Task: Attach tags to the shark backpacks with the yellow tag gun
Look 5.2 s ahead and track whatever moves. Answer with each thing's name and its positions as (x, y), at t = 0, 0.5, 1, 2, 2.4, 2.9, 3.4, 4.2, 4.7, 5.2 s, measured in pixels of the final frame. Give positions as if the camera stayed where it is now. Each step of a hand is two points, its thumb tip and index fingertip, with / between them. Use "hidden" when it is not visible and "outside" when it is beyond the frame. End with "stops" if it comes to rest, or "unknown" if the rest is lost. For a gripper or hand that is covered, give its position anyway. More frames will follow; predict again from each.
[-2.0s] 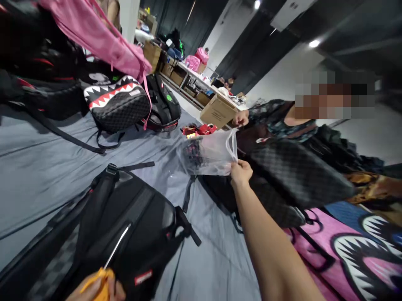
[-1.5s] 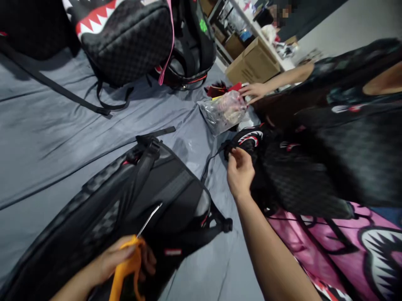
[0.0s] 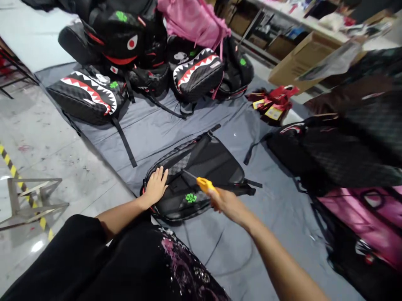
yellow gun with metal nozzle: (207, 186) (250, 164) (221, 163) (275, 243) (247, 254) (196, 234) (198, 238) (205, 235) (201, 265) (191, 257)
black checkered shark backpack with red lining: (193, 177) (195, 179) (193, 176) (198, 176) (201, 178) (204, 179) (203, 181) (205, 179) (205, 177) (207, 174)
left hand: (167, 184)/(167, 170) (163, 173)/(164, 168) (162, 168)/(164, 169) (193, 197)/(194, 195) (195, 202)/(195, 192) (179, 174)/(175, 184) (177, 172)/(178, 184) (174, 173)/(179, 187) (178, 173)/(184, 186) (179, 185)/(177, 189)
right hand: (214, 182)/(216, 196) (238, 166)/(239, 175) (212, 174)/(214, 183) (276, 247)/(276, 261) (246, 261)/(243, 261) (192, 242)/(194, 242) (192, 243)/(197, 245) (198, 241)/(201, 245) (194, 271)/(192, 270) unknown

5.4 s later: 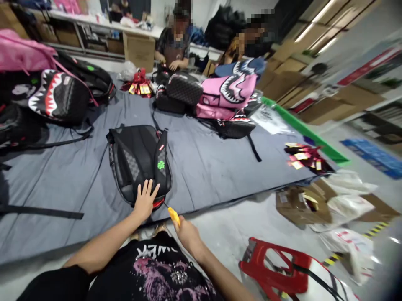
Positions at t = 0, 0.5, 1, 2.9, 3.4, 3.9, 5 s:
yellow gun with metal nozzle: (175, 217) (187, 205) (190, 227) (196, 184) (197, 212) hidden (201, 195)
black checkered shark backpack with red lining: (139, 163) (152, 153) (162, 166) (170, 181) (175, 178) (178, 171) (173, 170)
left hand: (150, 205)/(159, 188) (164, 164)/(161, 147) (157, 217)/(156, 211) (172, 167)/(169, 169) (178, 167)/(171, 170) (185, 167)/(176, 169) (183, 161)/(175, 163)
right hand: (175, 221)/(175, 225) (190, 211)/(187, 212) (192, 230)/(192, 231) (194, 185)/(196, 184) (197, 203)/(198, 206) unknown

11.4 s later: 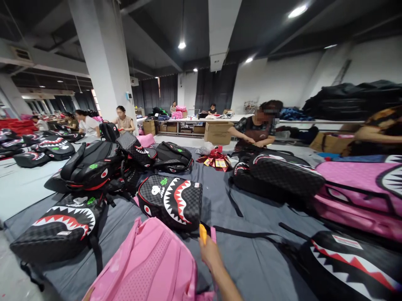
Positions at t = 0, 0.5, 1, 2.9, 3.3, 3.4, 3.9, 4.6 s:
yellow gun with metal nozzle: (203, 234) (224, 292) (228, 284) hidden outside outside outside outside
light pink backpack: hidden outside (200, 298) (207, 298) (205, 294) (206, 292) (206, 294) (207, 283)
right hand: (195, 236)/(195, 236) (222, 280)/(223, 299) (217, 295)/outside unknown

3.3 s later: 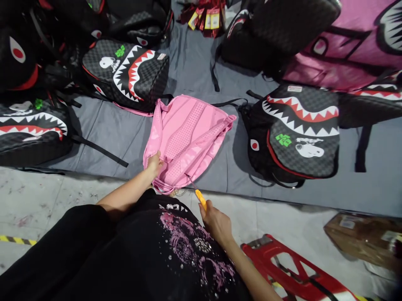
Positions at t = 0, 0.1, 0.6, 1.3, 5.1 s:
yellow gun with metal nozzle: (201, 199) (197, 197) (193, 189) (200, 183) (214, 177)
light pink backpack: (187, 140) (187, 139) (188, 139) (190, 132) (185, 146)
left hand: (159, 149)/(160, 152) (159, 149)/(160, 153) (160, 149)/(162, 156) (161, 142)/(164, 152) (199, 142)/(192, 142)
right hand: (202, 206)/(206, 207) (197, 202)/(201, 204) (189, 194)/(194, 197) (198, 192)/(202, 194) (206, 177)/(212, 185)

